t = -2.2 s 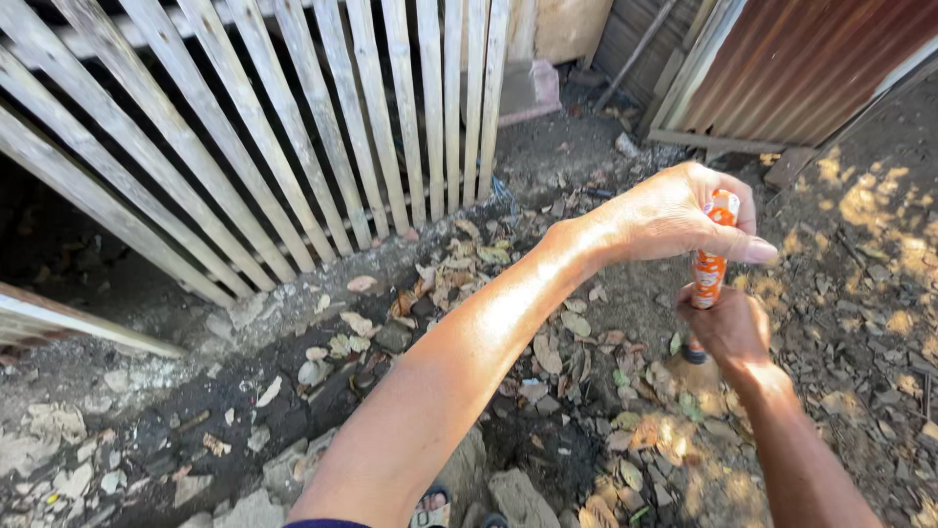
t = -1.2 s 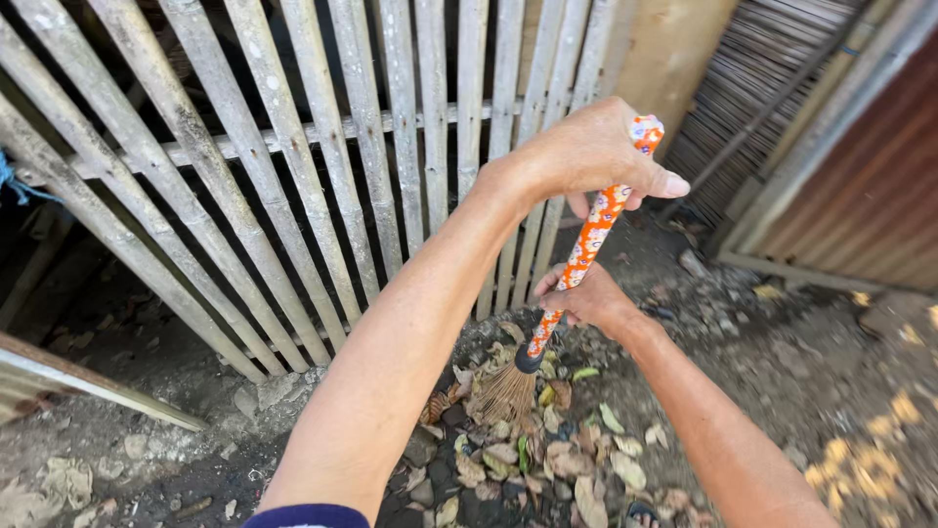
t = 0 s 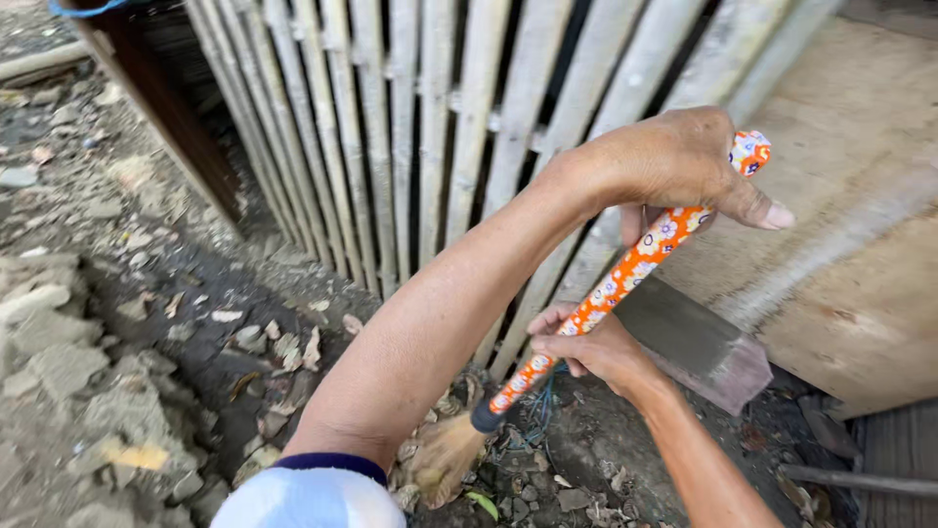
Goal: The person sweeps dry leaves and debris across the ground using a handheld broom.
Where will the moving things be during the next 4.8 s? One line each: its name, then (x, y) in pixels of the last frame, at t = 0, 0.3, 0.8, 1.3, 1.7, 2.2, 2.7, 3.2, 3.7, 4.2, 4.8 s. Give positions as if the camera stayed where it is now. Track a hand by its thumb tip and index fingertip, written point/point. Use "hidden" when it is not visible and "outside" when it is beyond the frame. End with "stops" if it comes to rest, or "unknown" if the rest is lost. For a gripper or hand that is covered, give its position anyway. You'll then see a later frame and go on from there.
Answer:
broom with orange floral handle: (583, 318) (764, 321) (901, 291) (802, 129) (712, 113) (643, 176) (672, 132) (684, 171) (675, 197) (700, 154) (670, 158)
left hand: (779, 232)/(690, 211) outside/(915, 227) outside outside/(931, 67) (793, 87)/(784, 60) (698, 148)/(684, 132) (754, 62)/(719, 52) (760, 107)/(736, 104) (736, 168)/(725, 159) (764, 79)/(746, 74) (720, 120)/(726, 102)
right hand: (536, 345)/(536, 339) (691, 341)/(690, 332) (811, 300)/(805, 292) (729, 155)/(729, 158) (656, 128)/(657, 133) (603, 199)/(602, 198) (628, 167)/(629, 169) (645, 202)/(643, 207) (639, 243)/(624, 231) (659, 186)/(659, 191) (622, 183)/(621, 183)

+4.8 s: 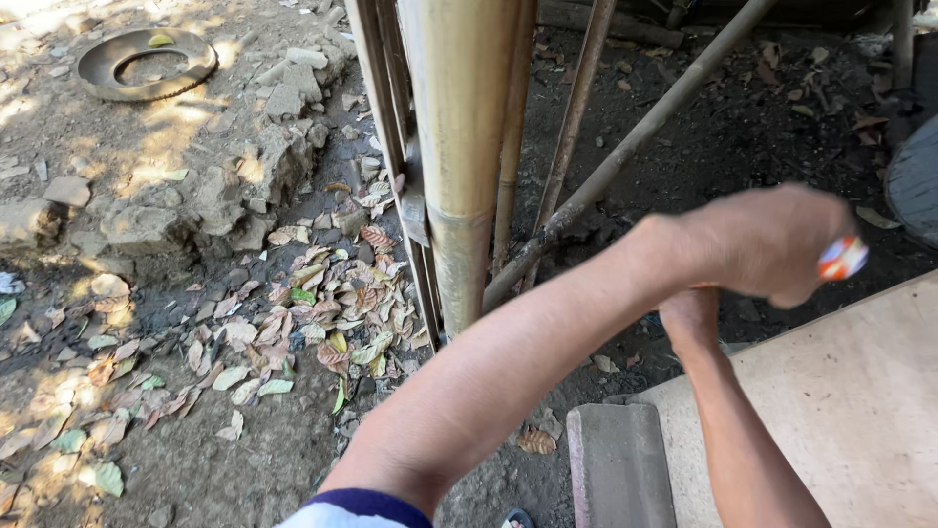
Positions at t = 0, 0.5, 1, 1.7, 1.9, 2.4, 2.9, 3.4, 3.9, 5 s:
broom with orange floral handle: (703, 286) (600, 316) (512, 434) (492, 448) (463, 462) outside outside outside outside outside
left hand: (783, 281)/(839, 267) (710, 284)/(713, 254) (533, 507)/(567, 476) outside/(506, 496) outside/(485, 522) outside outside outside outside outside
right hand: (644, 273)/(651, 275) (582, 312)/(591, 322) (507, 411)/(511, 421) (494, 427)/(508, 428) (475, 443)/(485, 440) (405, 512)/(412, 518) (300, 524)/(318, 515) outside outside (84, 492)/(92, 496)

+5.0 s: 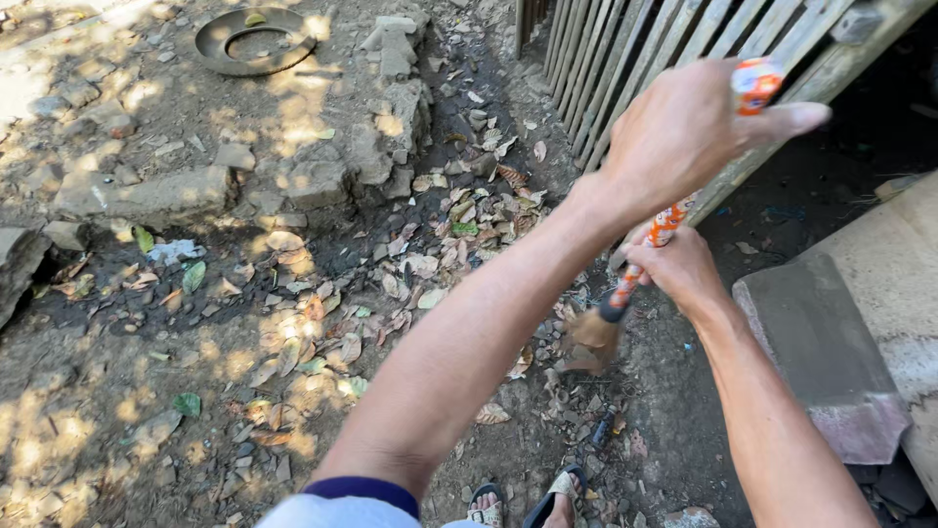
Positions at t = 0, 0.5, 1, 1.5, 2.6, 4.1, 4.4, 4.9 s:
broom with orange floral handle: (657, 239) (560, 240) (609, 237) (552, 150) (567, 132) (536, 8) (551, 14) (526, 56)
pile of dry leaves: (469, 242) (469, 242) (469, 242) (484, 242) (515, 191) (496, 131) (509, 135) (534, 131)
left hand: (818, 125)/(756, 98) (698, 148)/(640, 141) (685, 178)/(638, 183) (667, 54)/(629, 63) (646, 66)/(609, 75) outside outside outside
right hand: (621, 256)/(625, 259) (502, 286)/(519, 300) (590, 256)/(595, 253) (467, 219)/(471, 227) (547, 161)/(546, 152) (520, 58)/(516, 59) (535, 49)/(534, 46) (505, 84)/(503, 78)

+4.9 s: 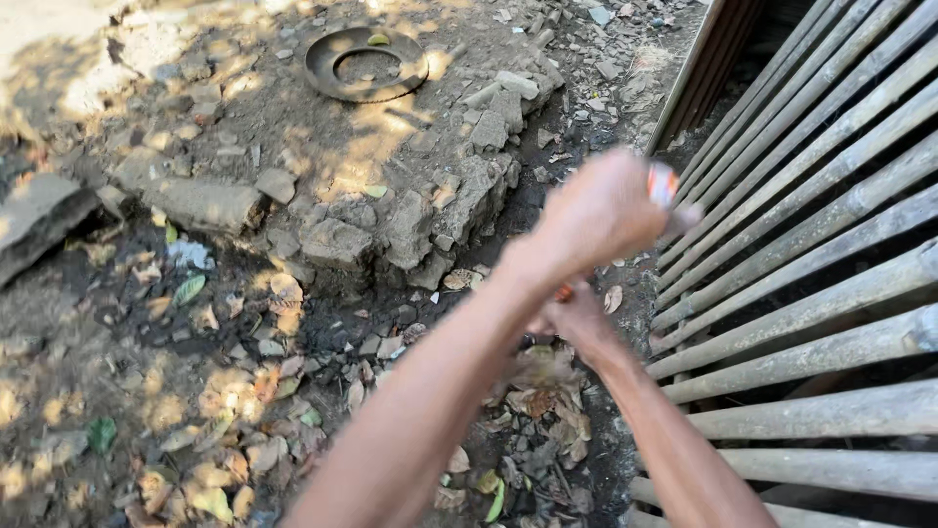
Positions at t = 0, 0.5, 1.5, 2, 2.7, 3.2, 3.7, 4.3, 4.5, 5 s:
broom with orange floral handle: (564, 293) (560, 230) (428, 320) (194, 417) (191, 431) outside (243, 494) outside outside (37, 512)
pile of dry leaves: (528, 411) (490, 411) (415, 485) outside outside outside outside outside (193, 456) (193, 456)
left hand: (703, 219)/(652, 229) (673, 110)/(658, 89) (485, 141)/(482, 134) (244, 322)/(204, 297) outside outside (31, 487)/(43, 487) outside outside outside
right hand: (535, 295)/(542, 278) (532, 251)/(540, 250) (422, 336)/(424, 339) (164, 435)/(176, 372) (265, 409)/(276, 405) outside (310, 458)/(326, 458) outside outside (102, 489)/(116, 488)

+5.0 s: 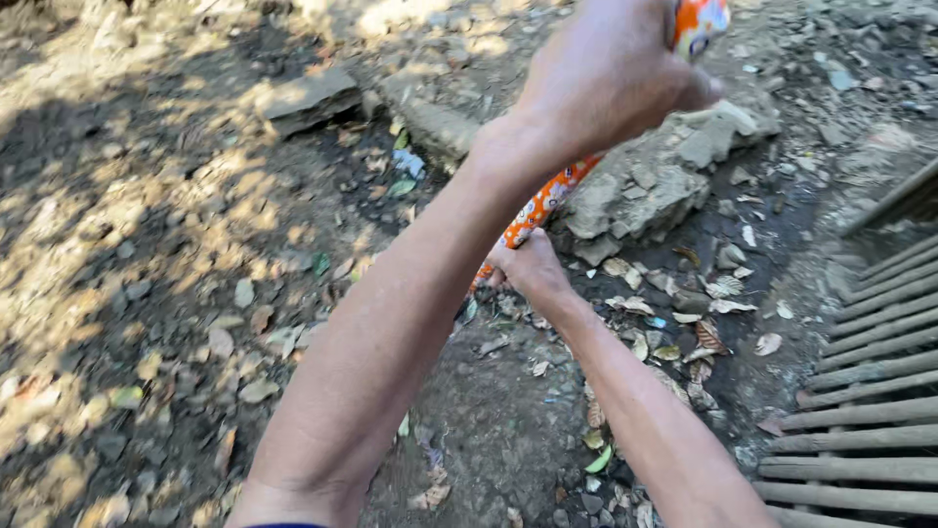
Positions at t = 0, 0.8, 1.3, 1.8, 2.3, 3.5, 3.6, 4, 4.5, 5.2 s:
broom with orange floral handle: (525, 224) (890, 185) (912, 201) outside outside (922, 212) (908, 235) (785, 259) (794, 217) (873, 298)
left hand: (708, 93)/(661, 99) outside/(932, 149) outside outside outside outside outside outside/(911, 217) outside outside
right hand: (484, 251)/(485, 257) (813, 198)/(819, 189) (857, 214)/(859, 218) (893, 201)/(899, 201) (875, 215)/(869, 222) (868, 218)/(867, 229) (857, 245)/(861, 254) (732, 271)/(732, 275) (750, 216)/(747, 226) (806, 300)/(798, 309)

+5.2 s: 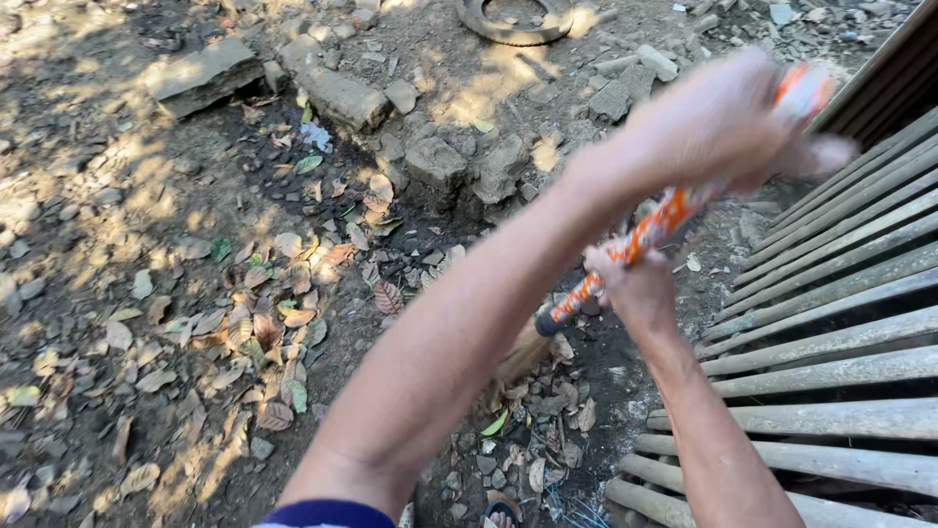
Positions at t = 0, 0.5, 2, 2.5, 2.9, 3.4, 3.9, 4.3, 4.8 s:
broom with orange floral handle: (627, 251) (658, 268) (450, 239) (393, 337) (329, 306) (339, 353) (350, 362) (221, 333) (214, 346)
left hand: (840, 165)/(762, 171) (781, 243)/(728, 222) unknown
right hand: (593, 256)/(592, 265) (627, 261)/(630, 267) (428, 253)/(438, 258) (390, 342)/(397, 350) (349, 311)/(360, 317) (350, 353)/(361, 357) (387, 353)/(403, 363) (240, 336)/(246, 339) (267, 341)/(270, 335)

